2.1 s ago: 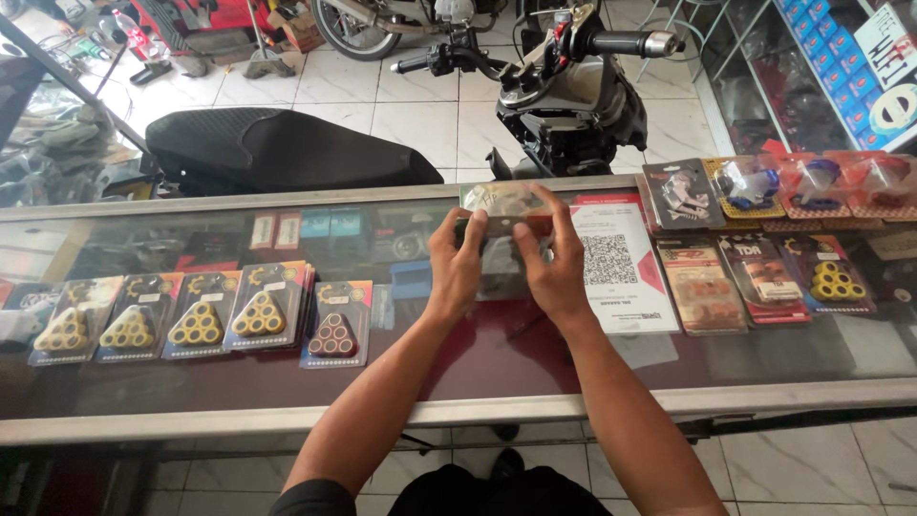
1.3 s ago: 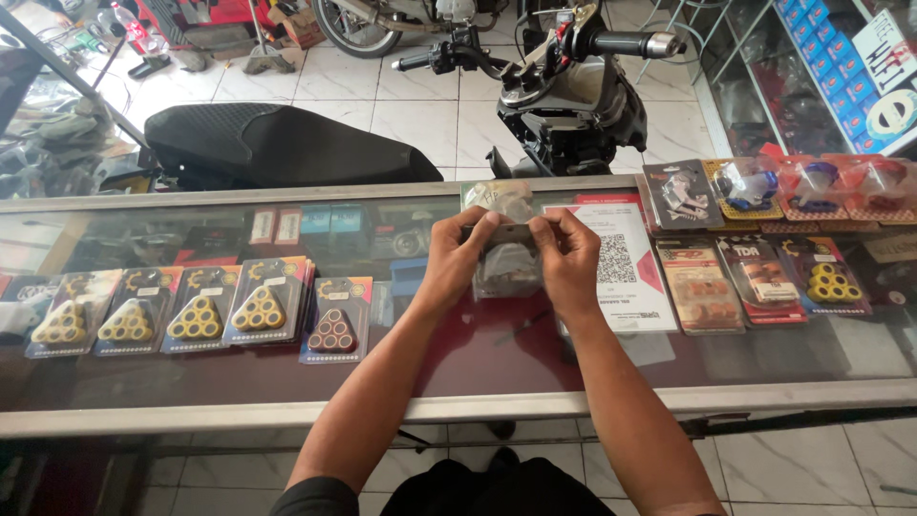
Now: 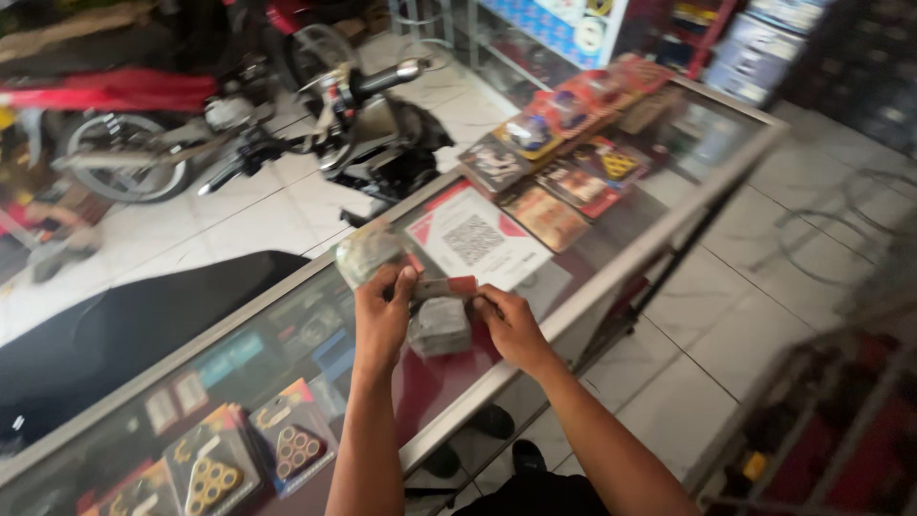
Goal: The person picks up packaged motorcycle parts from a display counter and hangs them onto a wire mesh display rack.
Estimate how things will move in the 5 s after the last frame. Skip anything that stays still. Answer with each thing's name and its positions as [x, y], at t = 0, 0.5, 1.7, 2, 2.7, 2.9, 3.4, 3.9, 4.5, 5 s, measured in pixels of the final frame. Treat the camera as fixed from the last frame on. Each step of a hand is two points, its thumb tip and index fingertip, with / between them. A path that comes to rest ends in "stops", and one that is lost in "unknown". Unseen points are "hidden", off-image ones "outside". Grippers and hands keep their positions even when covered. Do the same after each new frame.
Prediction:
clear blister pack with green-white-red card, marked HP: [441, 315] [555, 399] outside outside outside outside outside outside outside outside
left hand: [412, 270]/[418, 280] [521, 320]/[527, 338] outside outside outside outside outside outside outside outside
right hand: [476, 302]/[469, 301] [589, 391]/[580, 398] outside outside outside outside outside unknown

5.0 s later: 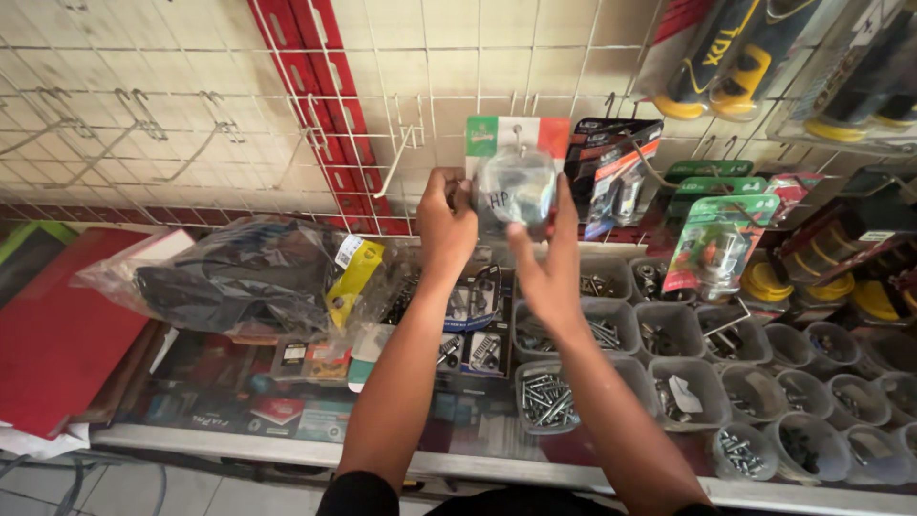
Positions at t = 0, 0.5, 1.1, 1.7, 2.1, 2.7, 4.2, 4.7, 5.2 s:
clear blister pack with green-white-red card, marked HP: [516, 178] [520, 179] [539, 174] [528, 181] [502, 193] [502, 193] hidden hidden hidden
left hand: [462, 183]/[462, 179] [468, 177]/[465, 175] [517, 156]/[524, 133] [510, 185]/[498, 150] [485, 283]/[462, 240] [439, 491]/[405, 457] unknown
right hand: [514, 227]/[562, 180] [507, 239]/[539, 178] [512, 235]/[530, 172] [525, 242]/[531, 179] [500, 307]/[518, 241] [454, 483]/[418, 444] unknown

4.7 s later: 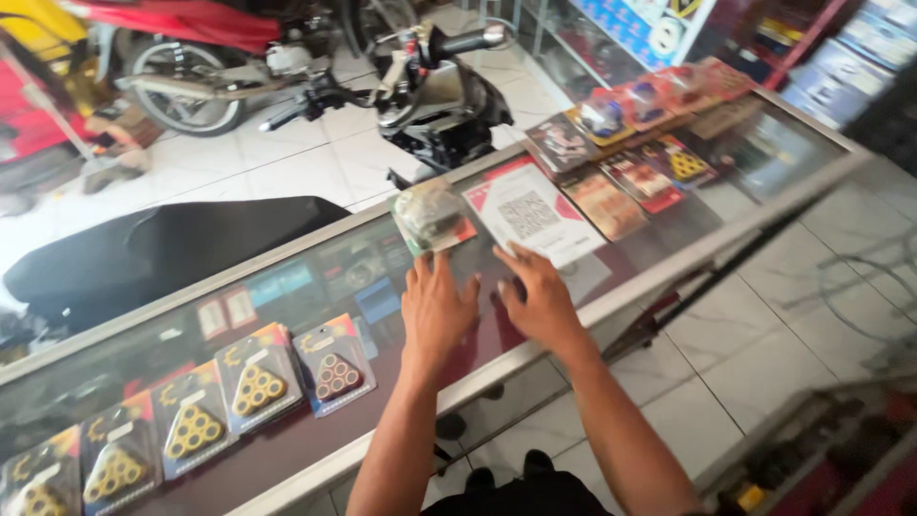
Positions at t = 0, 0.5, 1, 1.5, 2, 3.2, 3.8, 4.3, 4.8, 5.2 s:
clear blister pack with green-white-red card: [433, 218] [421, 203] [426, 207] [422, 198] [479, 210] [737, 373] [882, 432] outside outside outside
left hand: [476, 282]/[443, 247] [420, 219]/[386, 209] [421, 209]/[385, 198] [430, 208]/[394, 192] [489, 213]/[441, 193] [709, 364]/[707, 346] [897, 445]/[872, 383] outside outside outside
right hand: [502, 285]/[498, 248] [434, 206]/[437, 173] [455, 194]/[457, 169] [453, 205]/[450, 172] [508, 229]/[522, 189] [779, 399]/[834, 381] outside outside outside outside

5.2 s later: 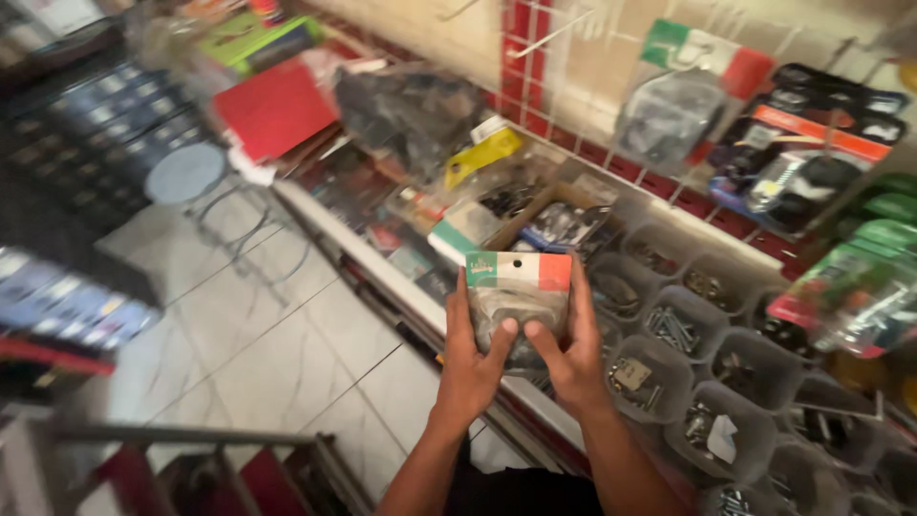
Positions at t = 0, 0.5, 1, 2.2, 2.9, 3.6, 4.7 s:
clear blister pack with green-white-red card: [519, 310] [566, 224] [583, 180] [618, 141] [633, 140] [620, 126] [620, 126]
left hand: [512, 321]/[463, 267] [558, 244]/[534, 183] [578, 198]/[576, 138] [617, 150]/[601, 93] [620, 154]/[606, 101] [669, 181]/[686, 155] [758, 110]/[782, 107]
right hand: [528, 324]/[569, 257] [576, 256]/[649, 203] [598, 213]/[693, 162] [624, 164]/[724, 110] [636, 180]/[719, 146] [723, 210]/[776, 181] [689, 216]/[784, 183]

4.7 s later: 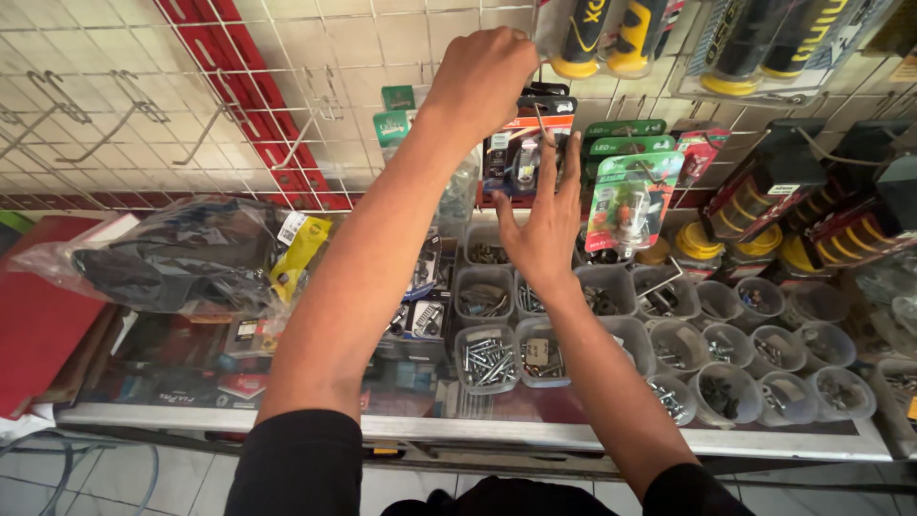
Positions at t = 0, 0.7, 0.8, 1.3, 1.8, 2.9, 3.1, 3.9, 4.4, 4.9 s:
left hand: [498, 83]/[513, 74] [494, 98]/[503, 74] [495, 99]/[503, 74] [494, 94]/[500, 73] [486, 97]/[492, 76] [485, 140]/[492, 102] [463, 240]/[460, 216] [302, 458]/[274, 430] outside outside
right hand: [501, 195]/[553, 133] [498, 199]/[562, 136] [495, 197]/[575, 137] [487, 198]/[575, 135] [490, 193]/[583, 137] [496, 209]/[570, 153] [482, 239]/[523, 186] [314, 454]/[298, 412] outside outside

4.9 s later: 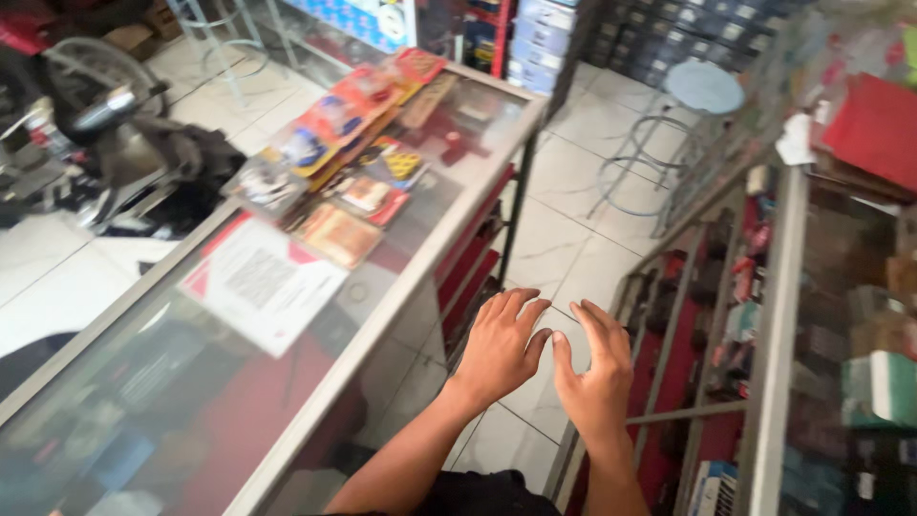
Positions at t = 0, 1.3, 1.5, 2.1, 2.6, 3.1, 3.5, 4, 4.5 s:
black carded pack with silver part: [269, 186] [269, 186] [269, 186] [239, 185] [242, 191] [257, 179] [353, 168] [441, 189] [495, 246]
left hand: [545, 332]/[546, 302] [311, 229]/[294, 211] [259, 200]/[237, 194] [239, 206]/[223, 209] [231, 212]/[229, 204] [244, 202]/[238, 193] [321, 190]/[320, 181] [396, 200]/[408, 196] [465, 239]/[486, 254]
right hand: [559, 334]/[574, 304] [339, 225]/[328, 200] [324, 206]/[310, 183] [255, 198]/[228, 167] [258, 190]/[238, 164] [275, 160]/[279, 170] [366, 156]/[360, 167] [451, 186]/[442, 195] [519, 242]/[507, 256]

